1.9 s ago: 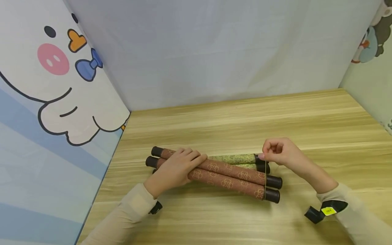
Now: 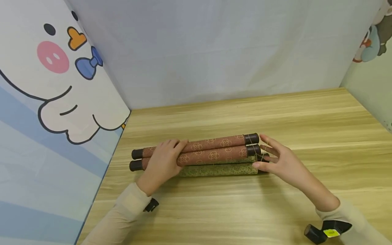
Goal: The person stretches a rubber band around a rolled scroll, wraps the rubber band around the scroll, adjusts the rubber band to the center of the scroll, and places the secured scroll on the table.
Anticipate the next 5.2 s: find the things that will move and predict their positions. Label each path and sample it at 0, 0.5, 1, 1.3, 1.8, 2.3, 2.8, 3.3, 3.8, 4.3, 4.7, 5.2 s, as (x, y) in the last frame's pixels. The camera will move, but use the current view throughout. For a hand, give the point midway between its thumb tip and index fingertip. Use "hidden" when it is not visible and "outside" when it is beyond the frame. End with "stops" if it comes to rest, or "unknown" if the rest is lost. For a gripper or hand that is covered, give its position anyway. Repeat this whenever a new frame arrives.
red-brown patterned scroll: (196, 152) (205, 162) (205, 162) (210, 168) (207, 165) (207, 166) (207, 165) (206, 166) (208, 168) (214, 172) stops
thin yellow rubber band: (260, 154) (262, 158) (265, 162) (268, 176) (264, 165) (264, 166) (264, 169) (263, 169) (264, 162) (263, 176) (263, 176) (264, 171)
left hand: (184, 152) (190, 157) (190, 159) (194, 161) (192, 159) (192, 160) (193, 160) (194, 160) (194, 162) (197, 165) stops
right hand: (250, 146) (246, 152) (255, 147) (264, 137) (263, 142) (260, 149) (256, 164) (252, 155) (250, 146) (244, 158) (246, 159) (250, 151)

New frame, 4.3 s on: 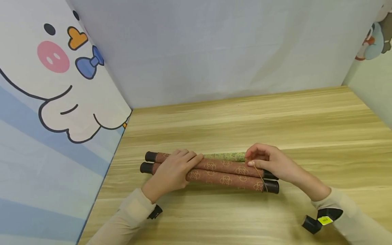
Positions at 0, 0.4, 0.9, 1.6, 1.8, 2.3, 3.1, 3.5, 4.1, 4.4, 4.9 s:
red-brown patterned scroll: (211, 171) (211, 171) (211, 169) (206, 167) (205, 166) (203, 161) (203, 159) (198, 153) (190, 157) (202, 162) (205, 164)
thin yellow rubber band: (261, 177) (260, 177) (261, 172) (257, 169) (256, 167) (252, 155) (252, 148) (244, 140) (238, 152) (248, 160) (251, 163)
left hand: (195, 164) (196, 164) (195, 163) (192, 161) (192, 160) (191, 159) (191, 158) (186, 152) (181, 154) (189, 158) (193, 159)
right hand: (241, 158) (244, 160) (248, 151) (250, 151) (251, 151) (248, 157) (251, 154) (243, 160) (256, 148) (243, 157) (238, 160)

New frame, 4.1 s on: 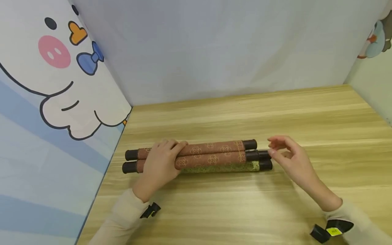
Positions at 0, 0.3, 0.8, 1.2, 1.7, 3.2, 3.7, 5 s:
red-brown patterned scroll: (192, 156) (204, 161) (207, 162) (212, 164) (217, 161) (217, 162) (219, 163) (223, 164)
thin yellow rubber band: (239, 151) (249, 159) (252, 162) (253, 164) (256, 161) (255, 162) (254, 164) (258, 164)
left hand: (183, 153) (191, 157) (194, 158) (197, 159) (192, 157) (193, 158) stops
right hand: (258, 147) (244, 156) (240, 159) (238, 162) (245, 158) (245, 158) (241, 161) (245, 162)

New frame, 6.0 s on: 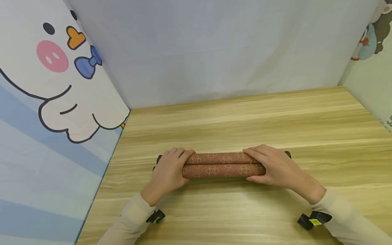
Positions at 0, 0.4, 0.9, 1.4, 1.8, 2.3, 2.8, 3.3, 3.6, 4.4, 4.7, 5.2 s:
red-brown patterned scroll: (222, 165) (224, 166) (225, 164) (226, 164) (229, 165) (226, 163) (228, 164) (228, 164) (228, 165) (222, 157) (221, 154) (215, 143)
thin yellow rubber band: (251, 165) (246, 166) (247, 164) (243, 164) (244, 166) (238, 163) (238, 164) (236, 164) (237, 165) (223, 157) (222, 154) (215, 143)
left hand: (191, 162) (192, 164) (193, 162) (194, 162) (197, 162) (194, 162) (196, 163) (195, 162) (197, 163) (187, 157) (189, 155) (187, 147)
right hand: (238, 162) (234, 164) (236, 162) (235, 162) (230, 162) (234, 161) (229, 162) (229, 161) (225, 163) (246, 152) (245, 148) (241, 139)

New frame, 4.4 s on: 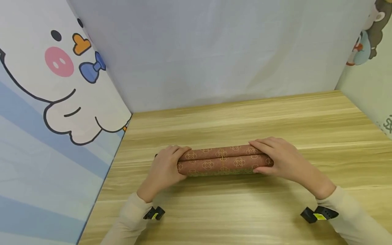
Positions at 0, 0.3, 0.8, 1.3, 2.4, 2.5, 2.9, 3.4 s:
red-brown patterned scroll: (222, 159) (220, 156) (214, 146) (212, 146) (212, 148) (212, 148) (212, 148) hidden
thin yellow rubber band: (222, 159) (221, 156) (214, 145) (212, 146) (211, 147) (212, 147) (212, 147) hidden
left hand: (187, 159) (189, 157) (187, 149) (186, 147) stops
right hand: (245, 154) (244, 150) (241, 141) (236, 141) stops

